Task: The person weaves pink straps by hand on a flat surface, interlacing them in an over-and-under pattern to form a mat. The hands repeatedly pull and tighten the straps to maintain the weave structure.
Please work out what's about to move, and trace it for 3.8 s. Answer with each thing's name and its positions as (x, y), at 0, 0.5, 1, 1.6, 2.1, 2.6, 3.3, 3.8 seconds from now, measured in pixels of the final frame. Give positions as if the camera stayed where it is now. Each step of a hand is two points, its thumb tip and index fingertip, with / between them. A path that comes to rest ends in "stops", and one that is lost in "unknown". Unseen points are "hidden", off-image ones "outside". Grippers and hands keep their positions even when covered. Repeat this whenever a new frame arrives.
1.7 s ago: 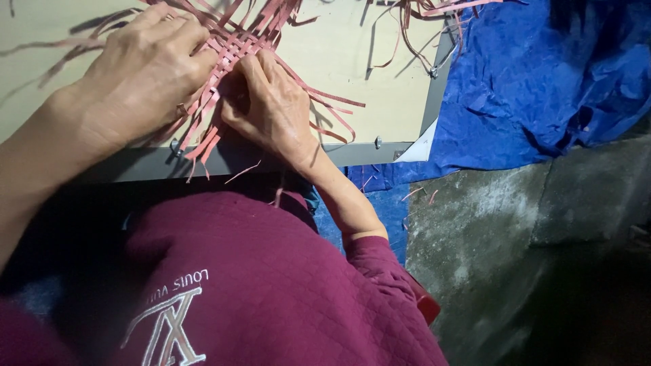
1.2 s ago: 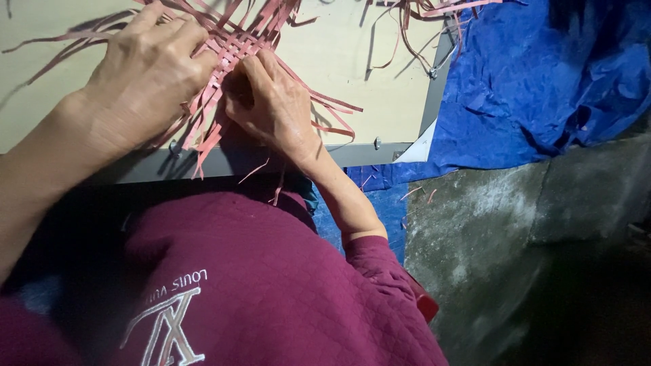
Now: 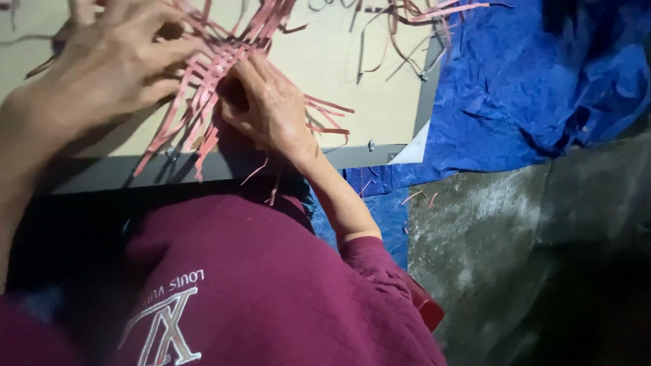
pink woven strap mat: (220, 65) (204, 55) (196, 45) (192, 44) (191, 41) (192, 46) (187, 61) (183, 55)
left hand: (177, 91)/(196, 45) (174, 64)/(185, 18) (157, 54)/(168, 8) (155, 54)/(166, 2) (161, 54)/(170, 6) (158, 70)/(170, 21) (160, 74)/(160, 34) (157, 67)/(162, 38)
right hand: (231, 96)/(232, 67) (209, 87)/(223, 59) (201, 70)/(210, 52) (195, 72)/(207, 53) (193, 72)/(210, 56) (203, 81)/(203, 42) (196, 90)/(174, 16) (204, 97)/(183, 12)

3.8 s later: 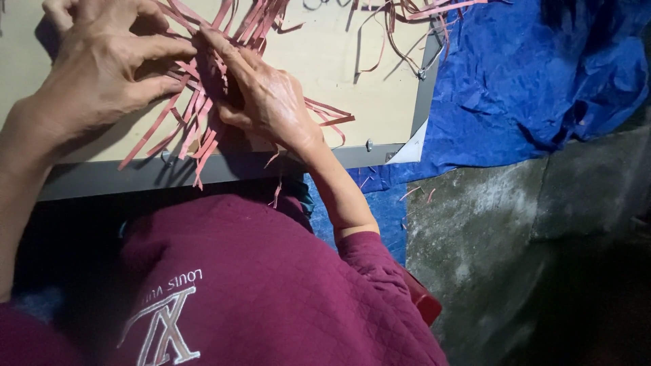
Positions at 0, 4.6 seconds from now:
pink woven strap mat: (209, 68) outside
left hand: (184, 81)/(190, 53) outside
right hand: (225, 106)/(211, 29) (213, 34)/outside

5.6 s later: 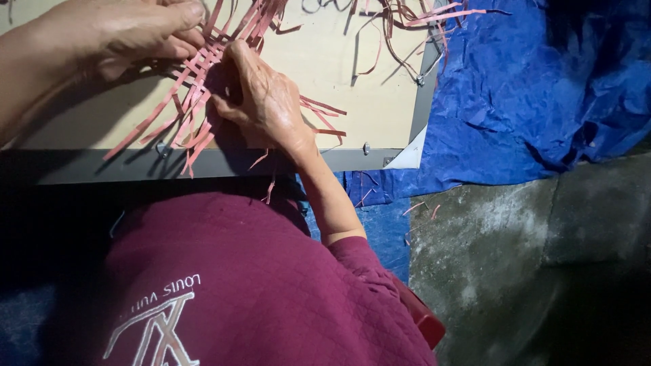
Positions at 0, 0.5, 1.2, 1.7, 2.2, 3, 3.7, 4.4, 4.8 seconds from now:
pink woven strap mat: (211, 59) (214, 60) (213, 63) (216, 65) (220, 69) (239, 71) (258, 74) (263, 82) (262, 81)
left hand: (202, 7)/(209, 41) (222, 32)/(220, 41) (215, 22)/(198, 54) (219, 36)/(212, 58) (217, 36)/(191, 64) (226, 49)/(218, 69) (236, 84)/(244, 44) (257, 106)/(255, 45) (254, 107)/(254, 48)
right hand: (214, 93)/(230, 63) (219, 94)/(231, 64) (219, 99)/(231, 71) (222, 101)/(236, 76) (220, 105)/(236, 77) (248, 97)/(254, 80) (291, 99)/(292, 91) (284, 110)/(286, 81) (280, 110)/(288, 82)

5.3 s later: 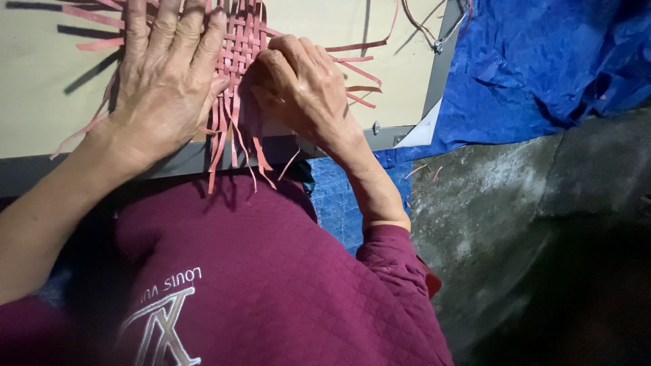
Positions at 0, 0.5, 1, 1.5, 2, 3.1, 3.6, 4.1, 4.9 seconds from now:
left hand: (233, 79)/(224, 10) (232, 81)/(225, 14) (234, 81)/(223, 8) (220, 91)/(223, 11) (222, 82)/(225, 12) (194, 87)/(212, 16) (198, 96)/(212, 26) (186, 76)/(215, 54) (194, 88)/(188, 78)
right hand: (254, 76)/(264, 52) (255, 74)/(265, 56) (261, 83)/(262, 53) (262, 86)/(263, 52) (264, 79)/(264, 52) (259, 79)/(265, 54) (263, 80)/(265, 54) (260, 79)/(262, 56) (265, 86)/(263, 54)

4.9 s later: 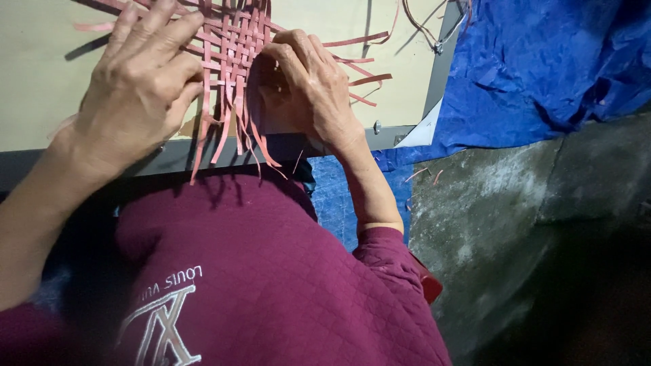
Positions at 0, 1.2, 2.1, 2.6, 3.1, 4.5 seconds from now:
left hand: (200, 84)/(194, 74) (202, 76)/(208, 36) (199, 73)/(198, 10) (209, 70)/(206, 15) (218, 79)/(199, 13) (212, 78)/(224, 16)
right hand: (268, 83)/(267, 50) (263, 80)/(265, 52) (260, 81)/(261, 52) (258, 78)/(258, 53) (264, 78)/(262, 43) (259, 86)/(263, 24)

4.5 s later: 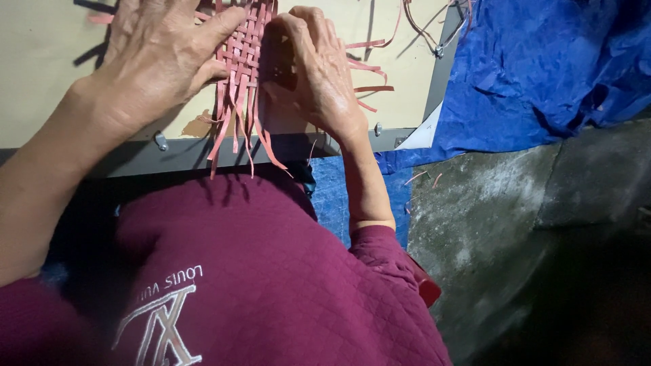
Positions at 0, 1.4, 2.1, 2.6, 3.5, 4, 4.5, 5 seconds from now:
left hand: (227, 71)/(241, 9) (218, 75)/(220, 12) (213, 95)/(218, 17) (212, 95)/(222, 21) (225, 88)/(224, 20) (226, 85)/(231, 20) (224, 76)/(228, 35) (220, 78)/(218, 24)

